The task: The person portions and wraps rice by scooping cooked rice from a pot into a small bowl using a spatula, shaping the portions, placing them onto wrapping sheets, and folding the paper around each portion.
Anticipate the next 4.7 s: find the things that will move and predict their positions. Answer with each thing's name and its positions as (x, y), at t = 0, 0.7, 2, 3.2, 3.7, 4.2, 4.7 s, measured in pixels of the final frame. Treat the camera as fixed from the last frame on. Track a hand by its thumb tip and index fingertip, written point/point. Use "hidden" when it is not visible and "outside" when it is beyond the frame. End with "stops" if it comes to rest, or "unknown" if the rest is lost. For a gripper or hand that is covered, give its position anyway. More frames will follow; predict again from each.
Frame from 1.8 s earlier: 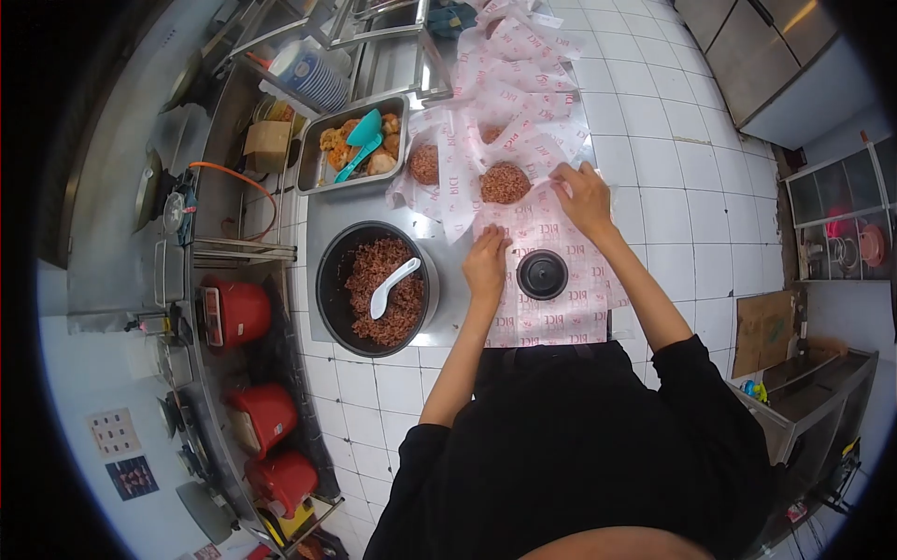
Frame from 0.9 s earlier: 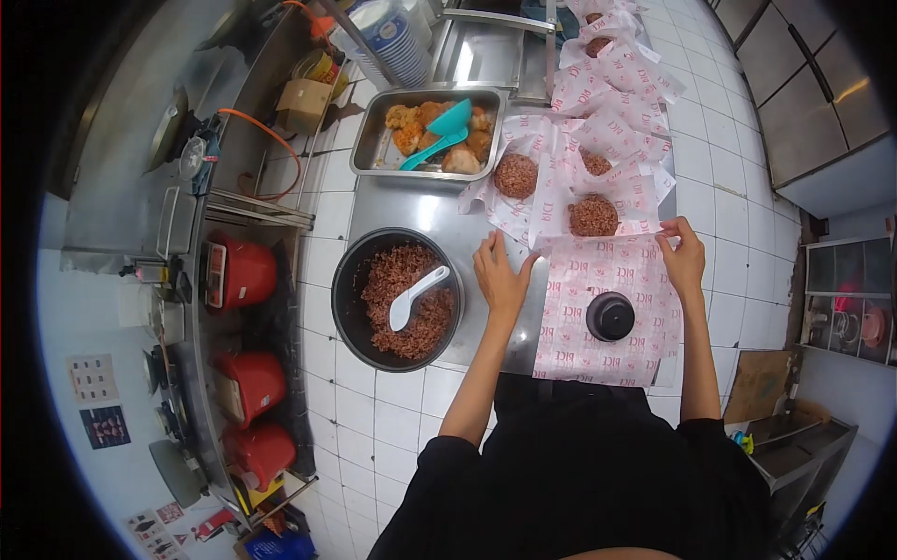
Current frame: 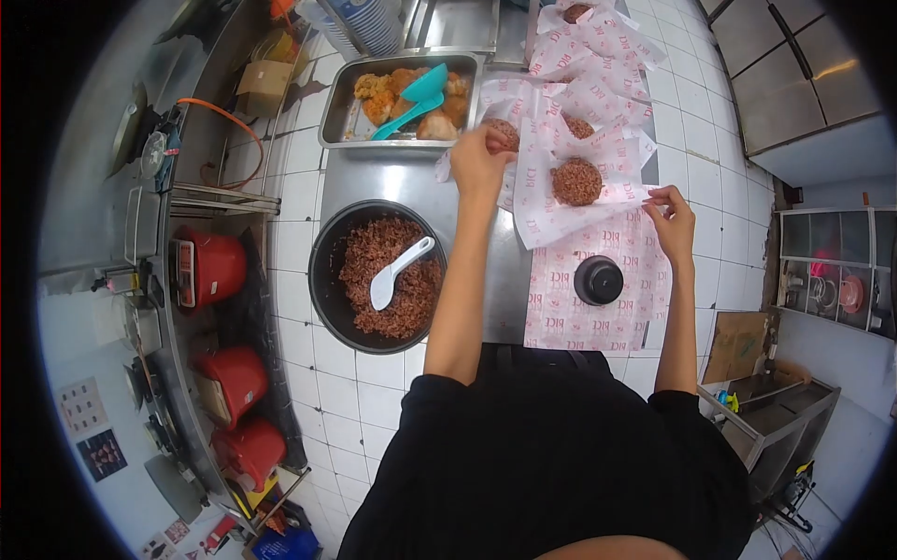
left hand: (511, 154)/(503, 142) (505, 203)/(507, 199) (517, 318)/(510, 299) (565, 232)/(557, 215) (562, 237)/(562, 220) (637, 243)/(641, 232) (640, 241)/(649, 225)
right hand: (648, 205)/(653, 196) (646, 215)/(651, 205) (598, 289)/(611, 253) (623, 218)/(633, 191) (632, 232)/(634, 212) (653, 251)/(657, 236) (659, 252)/(663, 236)

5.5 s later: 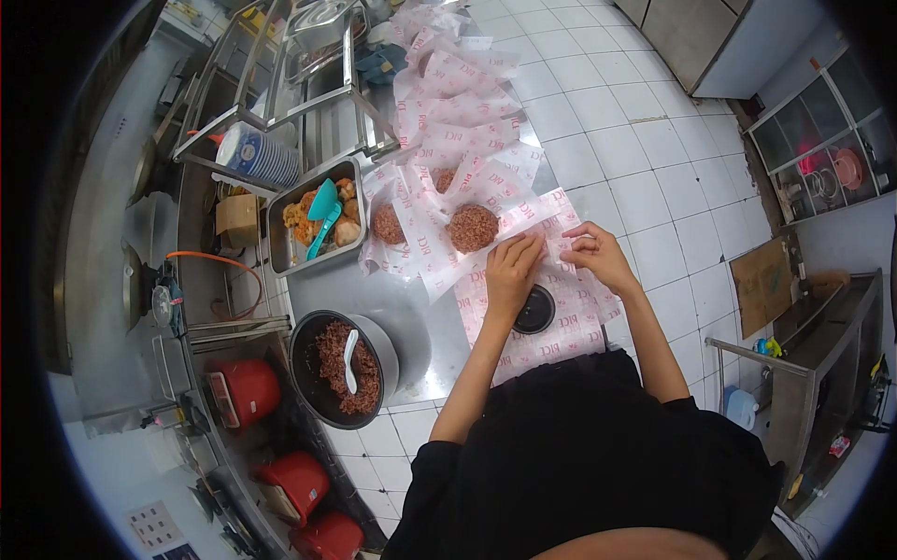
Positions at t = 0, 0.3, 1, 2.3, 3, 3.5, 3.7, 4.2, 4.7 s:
left hand: (541, 256)/(540, 238) (543, 255)/(543, 239) (539, 255)/(541, 250) (534, 271)/(536, 259) (553, 271)/(543, 260) (535, 269)/(538, 261) (534, 270)/(537, 262) (537, 266)/(538, 263) (539, 297)/(537, 286)
right hand: (564, 256)/(566, 238) (566, 254)/(565, 238) (567, 257)/(573, 224) (557, 274)/(557, 252) (553, 270)/(554, 254) (558, 272)/(552, 251) (557, 271)/(552, 251) (554, 272)/(553, 249) (546, 305)/(536, 268)

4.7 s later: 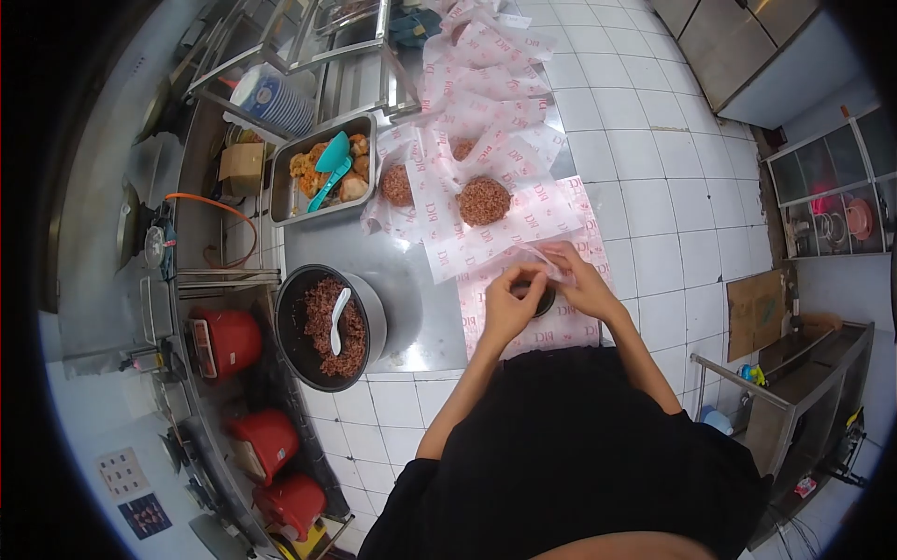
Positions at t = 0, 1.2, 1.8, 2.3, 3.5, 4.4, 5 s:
small black bowl: (533, 293) (533, 293) (478, 298) (416, 241) (297, 268) (320, 296) (387, 306)
white rice spatula: (338, 319) (338, 319) (338, 319) (338, 319) (338, 319) (333, 310) (340, 292)
pink-printed wrapping sheet: (535, 294) (493, 314) (466, 290) (412, 227) stops
left hand: (543, 280)/(542, 269) (435, 320)/(440, 307) (412, 260)/(417, 257) (369, 200)/(372, 191) (253, 301)/(255, 274) (244, 339)/(249, 313) (337, 332)/(320, 314)
right hand: (548, 290)/(544, 251) (442, 266)/(420, 238) (436, 232)/(419, 221) (500, 249)/(490, 235) (370, 308)/(358, 296) (323, 336)/(321, 331) (328, 308)/(334, 310)

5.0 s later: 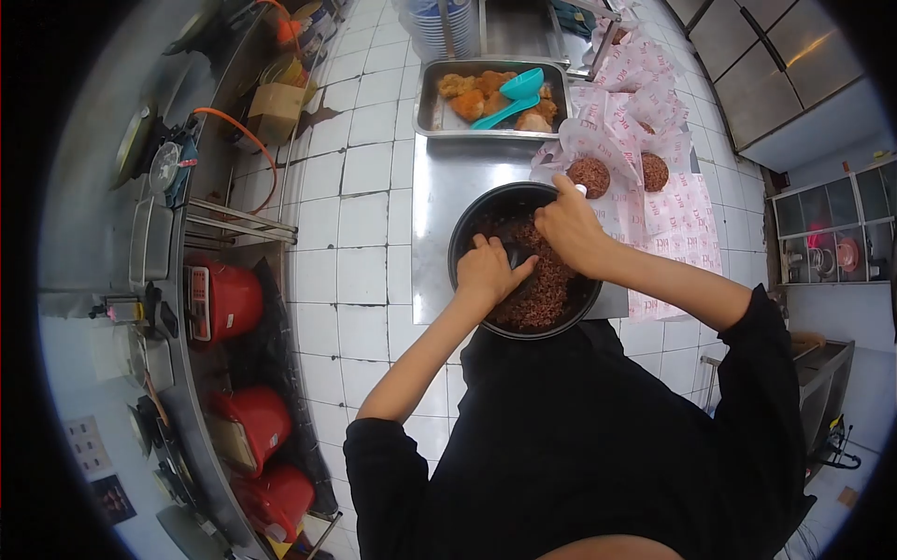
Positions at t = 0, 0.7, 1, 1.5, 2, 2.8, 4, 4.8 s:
small black bowl: (510, 260) (531, 276) (527, 270) (521, 252) (523, 260) (513, 247) (512, 242) (497, 234)
white rice spatula: (563, 213) (567, 259) (558, 259) (589, 235) (549, 244) (554, 240) (537, 226) (515, 231)
left hand: (534, 261)/(489, 243) (545, 257)/(511, 247) (538, 252)/(509, 240) (493, 223)/(521, 225) (502, 221)/(528, 227) (491, 208)/(519, 221) (474, 212)/(508, 206) (452, 212)/(490, 200)
right hand: (555, 225)/(558, 230) (566, 255)/(561, 239) (562, 257)/(557, 235) (617, 246)/(618, 223) (576, 241)/(580, 229) (564, 244)/(573, 225) (543, 231)/(553, 197) (521, 231)/(531, 190)

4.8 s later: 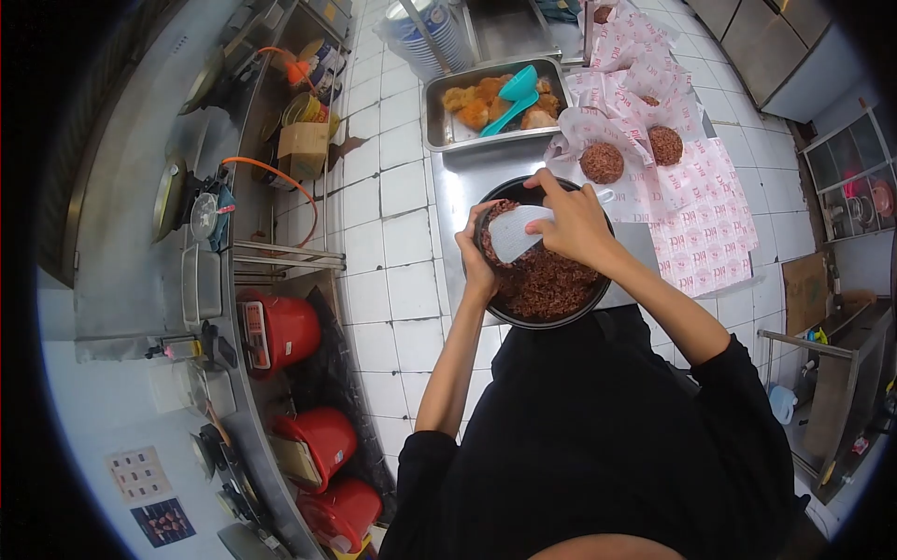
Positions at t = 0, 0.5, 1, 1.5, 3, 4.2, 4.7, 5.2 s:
small black bowl: (507, 234) (503, 222) (503, 224) (508, 230) (451, 242) (691, 220) (681, 236) (681, 236)
white rice spatula: (526, 228) (520, 229) (526, 219) (524, 216) (557, 233) (577, 229) stops
left hand: (462, 219)/(498, 202) (456, 209)/(495, 193) (456, 209)/(496, 193) (465, 207)/(508, 200) (426, 249)/(449, 200) (710, 215)/(692, 199) (666, 214)/(663, 204) (672, 202)/(664, 192)
right hand: (531, 227)/(532, 186) (535, 214)/(530, 171) (538, 212)/(527, 170) (530, 214)/(519, 164) (577, 235)/(562, 207) (724, 143)/(720, 126) (747, 204)/(739, 183) (721, 195)/(723, 173)

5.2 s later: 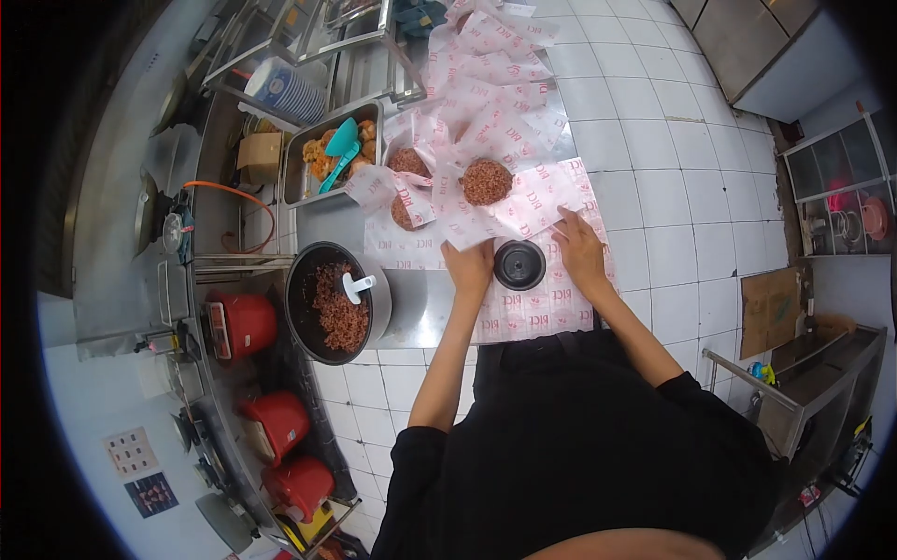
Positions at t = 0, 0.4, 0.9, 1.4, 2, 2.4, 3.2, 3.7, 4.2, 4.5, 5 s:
small black bowl: (519, 265) (519, 265) (519, 265) (519, 265) (519, 265) (519, 265) (512, 308) (490, 241) (480, 219) (484, 220) (477, 228)
pink-printed wrapping sheet: (531, 279) (531, 279) (528, 272) (527, 284) (528, 297) (527, 296) (508, 291) (495, 240) (488, 223) stops
pink-printed wrapping sheet: hidden hidden hidden hidden hidden hidden hidden (521, 292) (521, 292) (527, 300) (540, 347)
left hand: (489, 245)/(482, 234) (517, 224)/(504, 201) (525, 220)/(522, 203) (524, 245)/(520, 232) (528, 256)/(524, 233) (533, 268)/(524, 253) (489, 272)/(486, 257) (467, 194)/(471, 187) (499, 243)/(495, 216) (502, 241)/(498, 212) (441, 271)/(432, 252)
right hand: (557, 235)/(559, 209) (560, 227)/(569, 201) (557, 218)/(552, 188) (562, 231)/(559, 201) (557, 260)/(539, 236) (576, 243)/(576, 217) (511, 197)/(519, 205) (536, 214)/(546, 184) (556, 287)/(569, 238) (564, 312)/(573, 272) (663, 293)/(651, 283)

